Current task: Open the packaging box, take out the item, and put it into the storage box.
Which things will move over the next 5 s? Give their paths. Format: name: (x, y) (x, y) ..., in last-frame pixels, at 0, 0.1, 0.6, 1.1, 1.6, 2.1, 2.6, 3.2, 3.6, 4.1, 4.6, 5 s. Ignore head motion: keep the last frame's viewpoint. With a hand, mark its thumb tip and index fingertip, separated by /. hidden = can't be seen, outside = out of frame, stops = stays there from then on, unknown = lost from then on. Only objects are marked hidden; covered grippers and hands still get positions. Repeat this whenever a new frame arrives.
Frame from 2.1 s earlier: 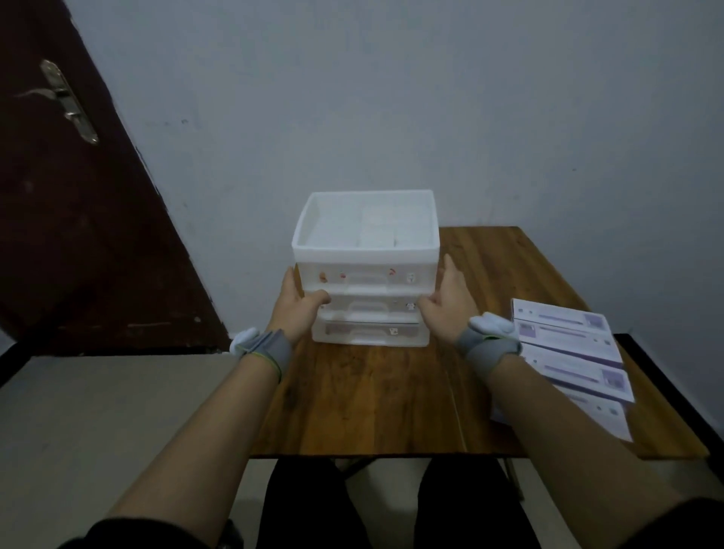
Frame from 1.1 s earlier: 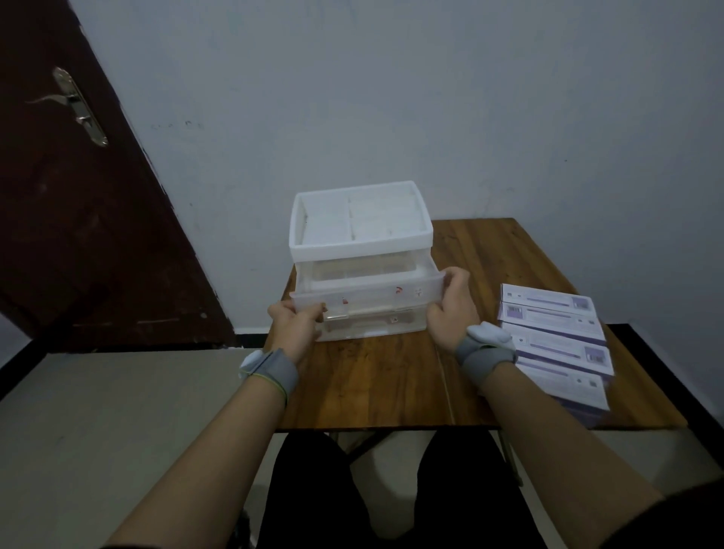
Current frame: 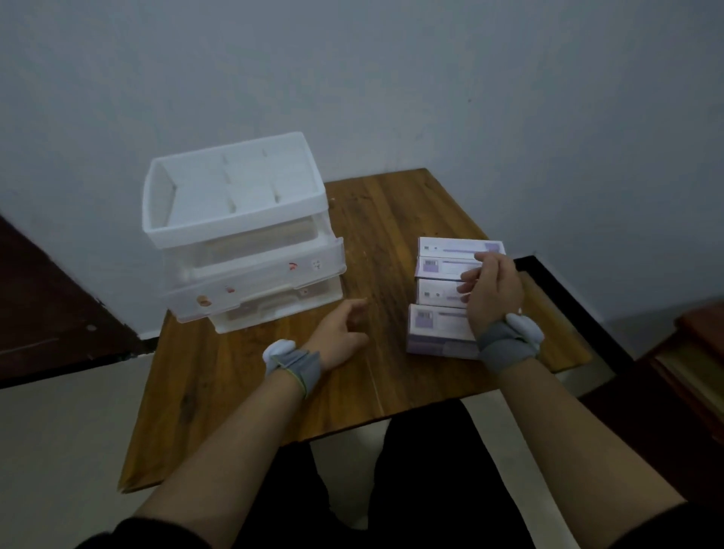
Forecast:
purple and white carton: (452, 332) (452, 332) (406, 347) (336, 347) (323, 352) (330, 352) (328, 350) (321, 340) (339, 340) (339, 339) (329, 333) (326, 333)
left hand: (366, 337)/(367, 301) (399, 342)/(389, 299) (377, 367)/(365, 325) (316, 375)/(294, 338) (306, 363)/(283, 328) (291, 340)/(286, 337) (264, 291)/(269, 283) (247, 299)/(305, 301) (322, 343)/(313, 325) (330, 354)/(331, 316) (344, 369)/(318, 315) (325, 363)/(310, 317)
right hand: (493, 257)/(474, 260) (507, 263)/(488, 265) (456, 268)/(435, 274) (393, 297)/(387, 304) (375, 311)/(367, 288) (373, 317)/(364, 301) (364, 335)/(360, 333) (362, 343)/(362, 341) (393, 316)/(380, 306) (389, 295)/(397, 284) (375, 273)/(389, 260) (383, 296)/(362, 292)

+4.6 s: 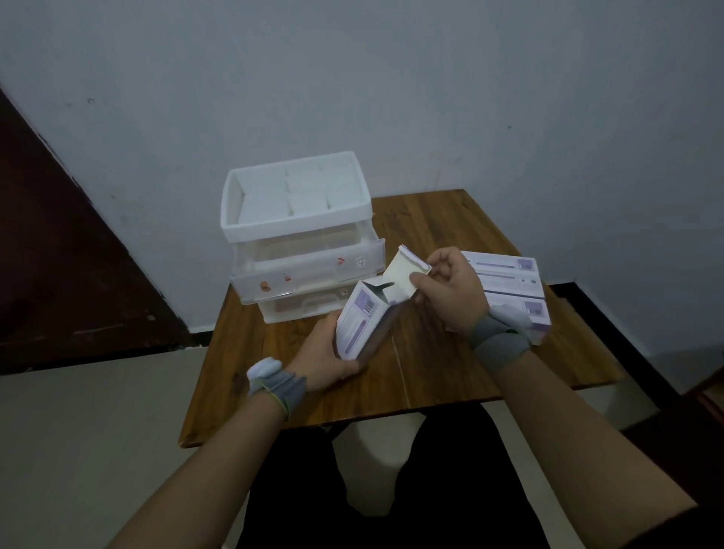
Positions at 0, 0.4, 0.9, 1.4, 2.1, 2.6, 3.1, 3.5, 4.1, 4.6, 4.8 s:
purple and white carton: (369, 317) (366, 317) (360, 322) (355, 326) (356, 329) (353, 323) (349, 324) stops
roll of clear plastic bags: hidden hidden (378, 304) (371, 309) (380, 313) (376, 312) (372, 311) (372, 306) (374, 324) stops
left hand: (377, 361)/(355, 311) (359, 355)/(349, 313) (356, 359)/(347, 312) (350, 364)/(345, 312) (345, 361)/(345, 315) (347, 356)/(342, 314) (343, 355)/(338, 314) (341, 354)/(339, 316) (341, 356)/(345, 317) (342, 351)/(347, 322) (344, 350)/(347, 321)
right hand: (411, 275)/(423, 264) (416, 296)/(398, 291) (398, 290)/(385, 260) (383, 316)/(367, 283) (380, 323)/(378, 295) (388, 316)/(371, 300) (382, 315)/(373, 271) (379, 319)/(378, 307) (375, 331)/(362, 306) (370, 331)/(352, 302) (371, 330)/(356, 301)

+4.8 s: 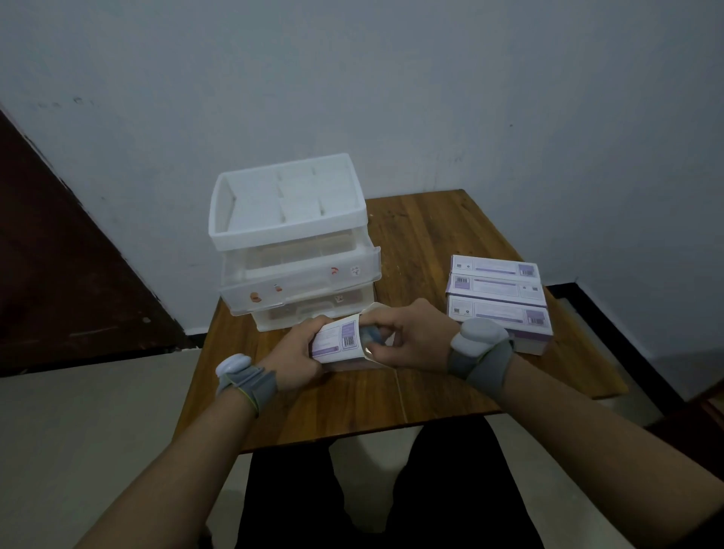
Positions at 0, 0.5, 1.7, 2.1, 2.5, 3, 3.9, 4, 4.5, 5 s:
purple and white carton: (342, 342) (344, 340) (321, 339) (309, 337) (303, 337) (319, 348) stops
roll of clear plastic bags: (371, 335) (373, 329) (356, 325) (363, 320) (397, 262) (334, 242) (296, 262) (295, 262) (293, 259) hidden
left hand: (338, 363)/(342, 331) (337, 364)/(342, 329) (302, 359)/(306, 333) (291, 358)/(294, 333) (282, 362)/(281, 326) (275, 307)/(233, 283) (257, 299)/(234, 295) (255, 298)/(233, 295) (255, 288)/(216, 261) (256, 253)/(226, 256)
right hand: (366, 344)/(350, 314) (374, 329)/(360, 326) (361, 338)/(359, 310) (390, 315)/(387, 295) (447, 259)/(438, 249) (369, 232)/(375, 236) (334, 250)/(348, 256) (341, 246)/(353, 256) (357, 276)/(380, 221) (338, 256)/(363, 229)

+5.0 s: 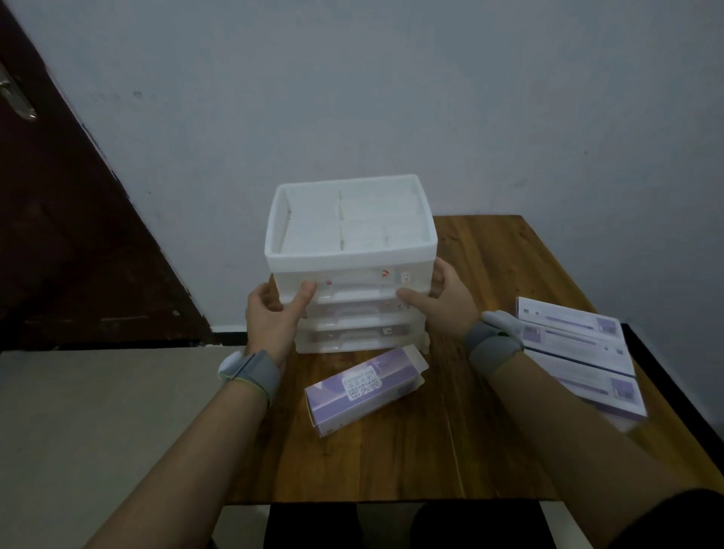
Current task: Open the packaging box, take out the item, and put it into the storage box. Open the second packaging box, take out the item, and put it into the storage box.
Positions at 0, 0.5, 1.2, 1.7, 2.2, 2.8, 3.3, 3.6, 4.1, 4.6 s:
purple and white carton: (364, 389) (364, 389) (364, 389) (358, 391) (311, 393) (297, 409) stops
purple and white carton: (585, 388) (585, 388) (585, 388) (607, 436) (528, 421) (455, 455) (455, 453) (451, 435) (440, 432) (420, 460)
left hand: (312, 282)/(275, 277) (305, 279)/(287, 290) (332, 339)/(272, 321) (359, 378)/(276, 338) (294, 370)/(290, 375) (386, 407)/(395, 409) (391, 423)/(389, 406) (361, 391)/(362, 375) (376, 360)/(389, 345) (387, 346)/(408, 344)
right hand: (398, 292)/(425, 261) (401, 300)/(412, 280) (444, 343)/(445, 311) (486, 400)/(521, 355) (499, 408)/(491, 346) (461, 427)/(458, 363) (459, 443)/(471, 388) (452, 442)/(472, 389) (407, 450)/(426, 402) (483, 412)/(459, 398)

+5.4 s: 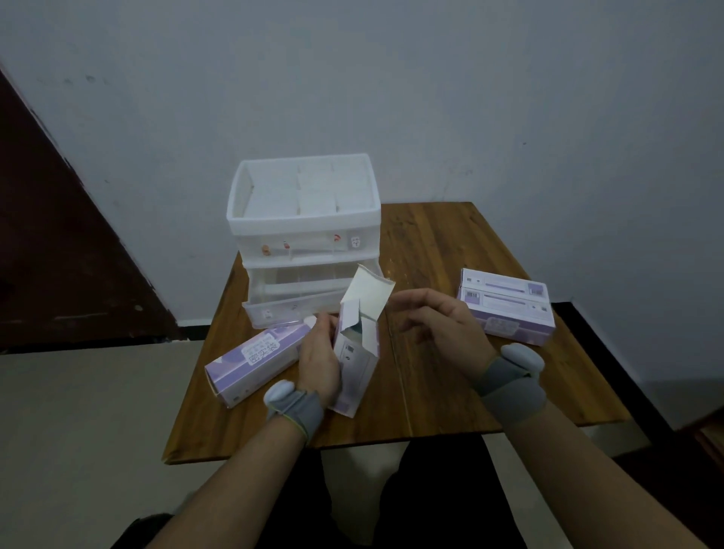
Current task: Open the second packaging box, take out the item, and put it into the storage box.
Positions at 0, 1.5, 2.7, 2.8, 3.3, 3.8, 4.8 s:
roll of clear plastic bags: hidden (376, 347) (394, 363) (391, 356) hidden hidden hidden
left hand: (337, 322)/(346, 332) (329, 316)/(341, 339) (326, 339)/(343, 357) (325, 337)/(343, 355) (324, 337)/(335, 342) (321, 340)/(327, 352) (318, 329)/(319, 352)
right hand: (414, 308)/(392, 300) (373, 353)/(349, 297) (388, 380)/(383, 342) (386, 376)/(388, 345) (387, 343)/(387, 332) (381, 356)/(375, 335) (374, 363)/(363, 335)

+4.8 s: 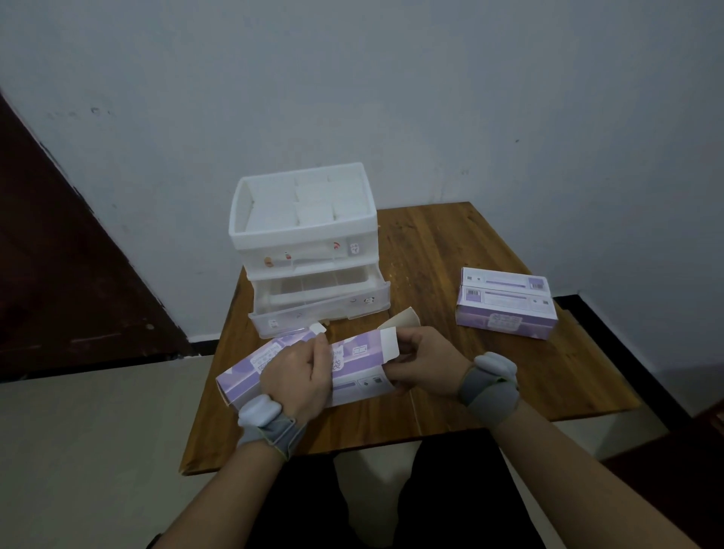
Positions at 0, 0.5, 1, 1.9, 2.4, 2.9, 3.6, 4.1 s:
purple and white carton: (358, 366) (360, 362) (324, 364) (307, 377) stops
roll of clear plastic bags: hidden hidden (427, 308) (318, 287) (313, 293) (317, 289) hidden hidden
left hand: (322, 336)/(325, 358) (335, 341)/(329, 354) (298, 331)/(294, 356) (278, 329)/(262, 311) (278, 320)/(263, 318) (284, 311)/(244, 291) (274, 278)/(240, 281) (277, 299)/(267, 296)
right hand: (378, 366)/(367, 339) (386, 360)/(378, 336) (468, 304)/(462, 293) (340, 278)/(351, 276) (347, 293)/(361, 289) (354, 270)/(363, 260) (347, 276)/(380, 247) (364, 284)/(387, 264)

